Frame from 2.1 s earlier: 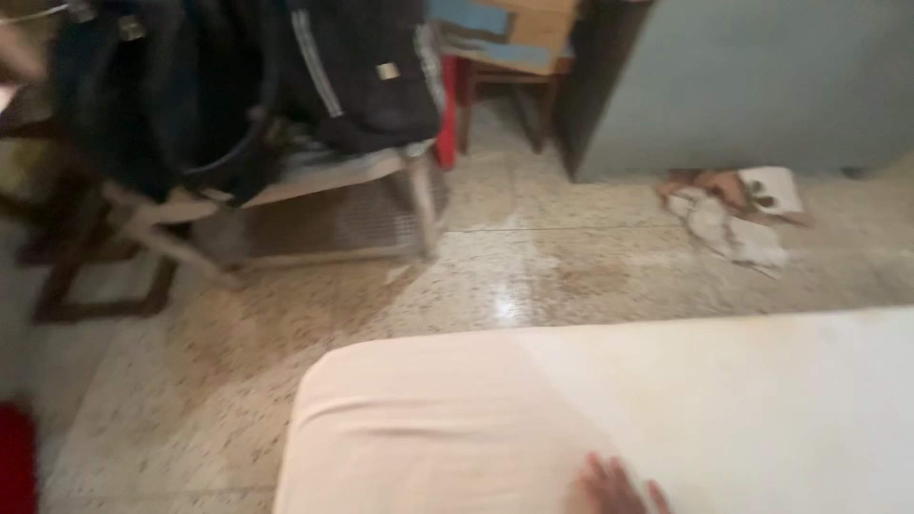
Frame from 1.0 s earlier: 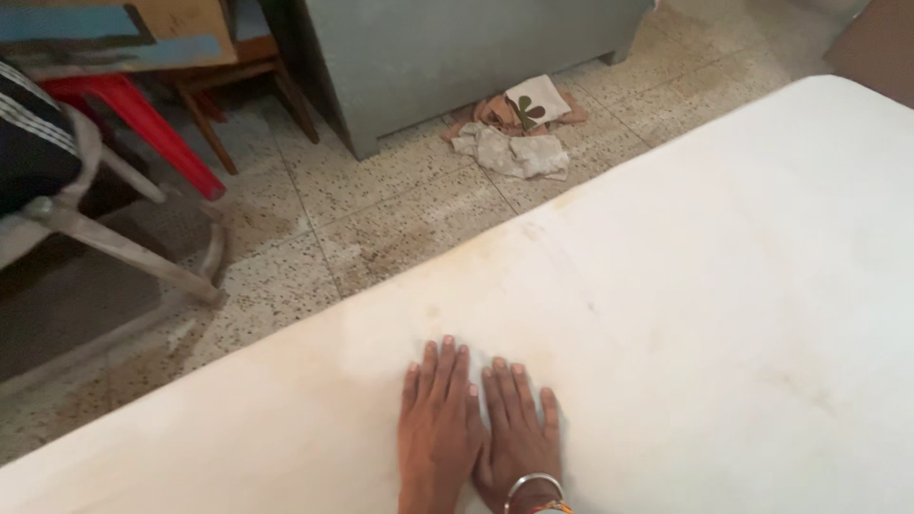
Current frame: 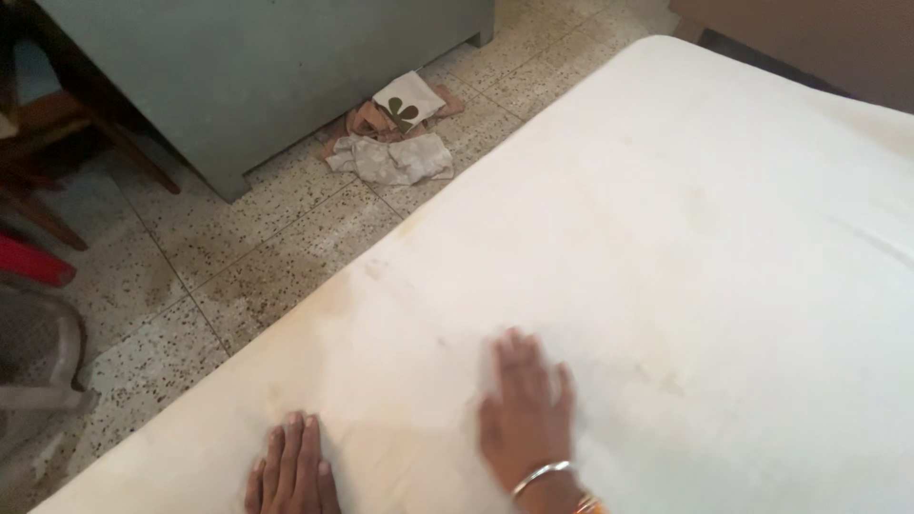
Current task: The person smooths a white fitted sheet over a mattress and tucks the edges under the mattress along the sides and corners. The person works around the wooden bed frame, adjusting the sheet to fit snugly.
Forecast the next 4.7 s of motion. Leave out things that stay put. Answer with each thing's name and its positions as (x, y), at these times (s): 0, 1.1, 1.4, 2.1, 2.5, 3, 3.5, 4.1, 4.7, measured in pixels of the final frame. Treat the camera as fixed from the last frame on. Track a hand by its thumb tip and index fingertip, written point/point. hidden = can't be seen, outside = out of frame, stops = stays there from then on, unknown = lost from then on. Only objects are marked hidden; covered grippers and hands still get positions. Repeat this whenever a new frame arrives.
white bed sheet with leaf print: (600, 307) (684, 256) (684, 236) (735, 267) (754, 254) (847, 275) (806, 235) (784, 200) (840, 201)
left hand: (319, 464)/(306, 426) (563, 288)/(561, 250) (555, 284)/(552, 248) (544, 289)/(541, 254) (647, 296)/(663, 268) (689, 236)/(701, 203) (711, 193)/(721, 165) (737, 156)/(745, 133) (739, 160)/(748, 130)
right hand: (492, 405)/(504, 347) (642, 303)/(653, 257) (603, 320)/(599, 276) (678, 328)/(680, 288) (726, 304)/(746, 258) (746, 277)/(747, 244) (798, 224)/(817, 196) (803, 199)/(821, 180) (796, 172)/(799, 165)

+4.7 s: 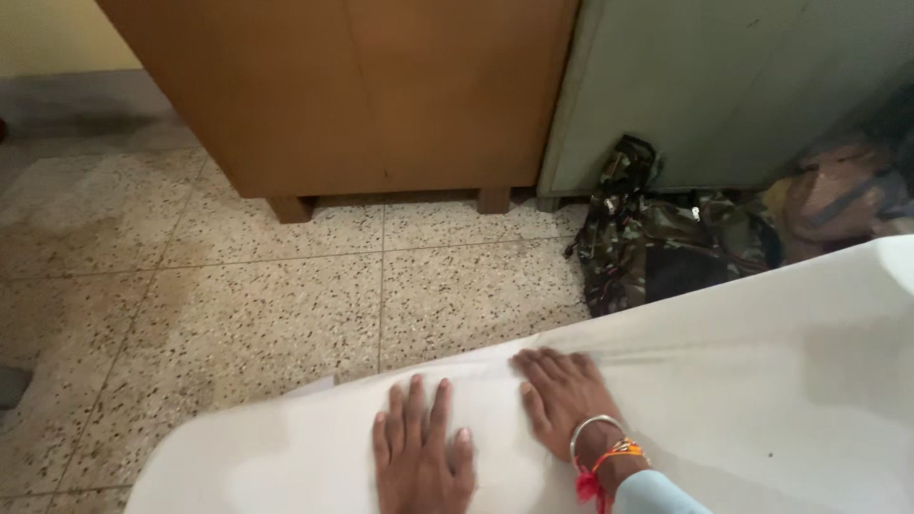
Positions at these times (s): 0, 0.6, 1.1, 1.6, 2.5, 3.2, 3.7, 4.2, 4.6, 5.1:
white bed sheet with leaf print: (600, 414) (755, 361) (911, 376) outside outside outside outside outside outside outside
left hand: (466, 430)/(443, 381) (443, 411)/(424, 371) unknown
right hand: (529, 388)/(522, 353) (676, 428)/(656, 372) (775, 421)/(756, 362) outside (879, 374)/(911, 328) (866, 393)/(879, 363) (871, 403)/(886, 372) (865, 392)/(881, 353) (865, 391)/(880, 357) (865, 380)/(898, 335)

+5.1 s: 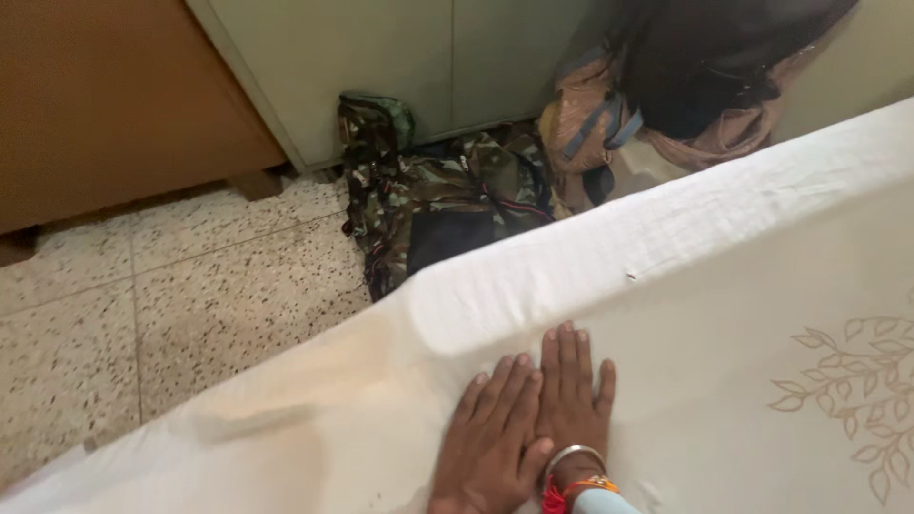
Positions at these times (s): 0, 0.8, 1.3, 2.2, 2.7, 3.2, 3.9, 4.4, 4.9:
white bed sheet with leaf print: (600, 371) (539, 420) (422, 465) (507, 417) (544, 421) (629, 407) (592, 397) (574, 408) (592, 417)
left hand: (546, 440)/(528, 375) (561, 425)/(517, 369) (550, 433)/(503, 379) (570, 455)/(509, 380) (578, 460)/(518, 389) (571, 462)/(523, 392) (576, 454)/(541, 373) (560, 440)/(530, 361) (580, 480)/(530, 392)
right hand: (527, 387)/(554, 333) (564, 420)/(564, 353) (575, 412)/(570, 358) (588, 417)/(576, 356) (599, 429)/(581, 363) (621, 457)/(578, 388) (594, 426)/(563, 367) (599, 417)/(566, 369) (591, 452)/(556, 391)

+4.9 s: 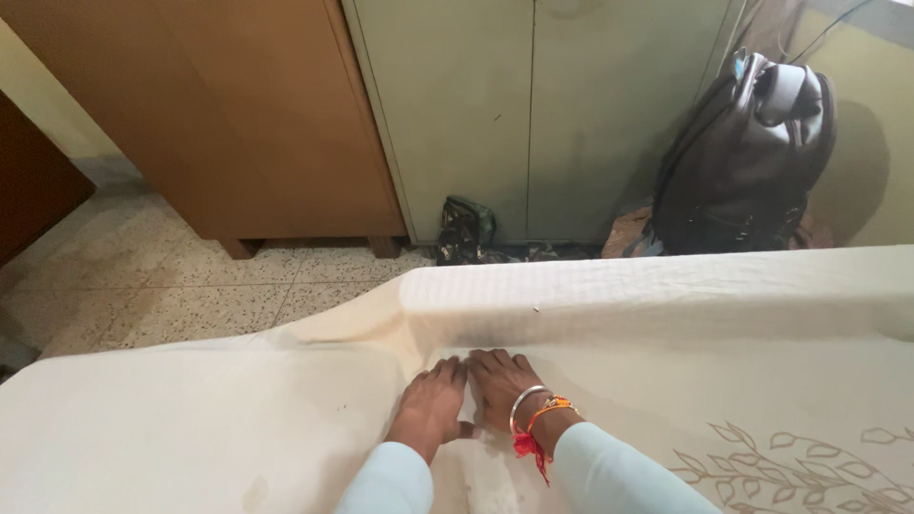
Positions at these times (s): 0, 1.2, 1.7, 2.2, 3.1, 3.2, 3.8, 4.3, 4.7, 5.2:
white bed sheet with leaf print: (493, 393) (511, 379) (553, 382) (585, 382) (604, 381) (606, 381) (607, 376) (637, 375) (657, 366) (703, 358)
left hand: (471, 435)/(458, 365) (483, 384)/(484, 351) (517, 398)/(524, 368) (559, 390)/(559, 349) (617, 393)/(614, 354) (624, 397)/(622, 353) (634, 398)/(624, 359) (674, 392)/(679, 353) (691, 395)/(690, 348) (726, 399)/(737, 354)
right hand: (479, 408)/(471, 363) (504, 386)/(490, 356) (564, 386)/(551, 350) (589, 391)/(580, 350) (652, 388)/(655, 348) (655, 387)/(659, 348) (683, 385)/(684, 351) (699, 381)/(699, 344) (748, 371)/(749, 337) (787, 373)/(794, 338)

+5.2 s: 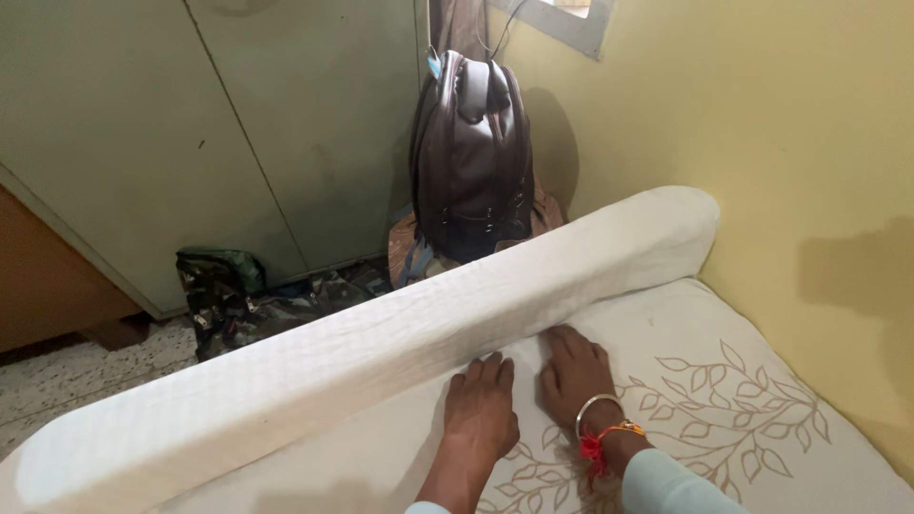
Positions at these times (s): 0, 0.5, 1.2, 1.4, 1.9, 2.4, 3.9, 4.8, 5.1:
white bed sheet with leaf print: (478, 378) (477, 378) (547, 359) (563, 348) (571, 333) (586, 327) (613, 309) (644, 307) (652, 317)
left hand: (505, 415)/(505, 363) (503, 411)/(504, 353) (568, 382)/(576, 339) (588, 371)/(587, 323) (610, 371)/(596, 315) (604, 369)/(596, 314) (571, 358)/(575, 345) (676, 310)/(684, 281) (688, 312)/(687, 295)
right hand: (546, 369)/(544, 331) (557, 358)/(547, 327) (602, 340)/(588, 311) (625, 323)/(616, 297) (645, 303)/(637, 284) (657, 294)/(659, 271) (667, 277)/(676, 267) (741, 331)/(740, 308) (750, 319)/(750, 299)

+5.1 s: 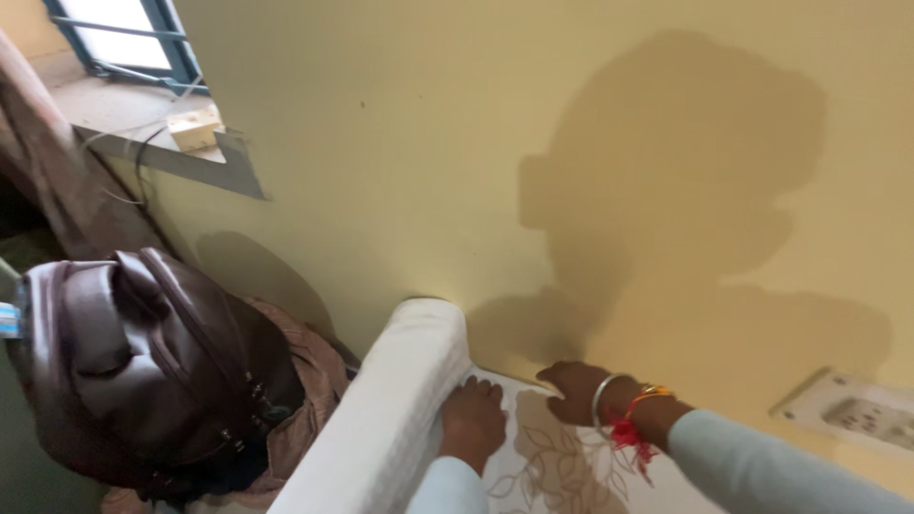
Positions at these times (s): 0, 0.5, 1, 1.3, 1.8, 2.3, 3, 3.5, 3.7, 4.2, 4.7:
white bed sheet with leaf print: (478, 443) (434, 435) (423, 445) (418, 456) (411, 476) (417, 494) (445, 484) (451, 485) (452, 497) outside outside
left hand: (504, 413)/(494, 388) (505, 403)/(487, 377) (508, 383)/(496, 376) (516, 399)/(502, 389) (494, 416)/(473, 401) (490, 384)/(482, 392) (523, 371)/(514, 390) (541, 411)/(552, 426) (539, 415)/(553, 430) (483, 403)/(501, 412) (451, 418)/(459, 434)
right hand: (553, 402)/(542, 372) (511, 395)/(505, 378) (524, 410)/(510, 375) (516, 428)/(511, 403) (494, 420)/(509, 398) (514, 414)/(510, 411) (577, 432)/(560, 416) (589, 448)/(580, 417) (583, 446)/(567, 416) (484, 445)/(485, 420) (487, 413)/(499, 408)

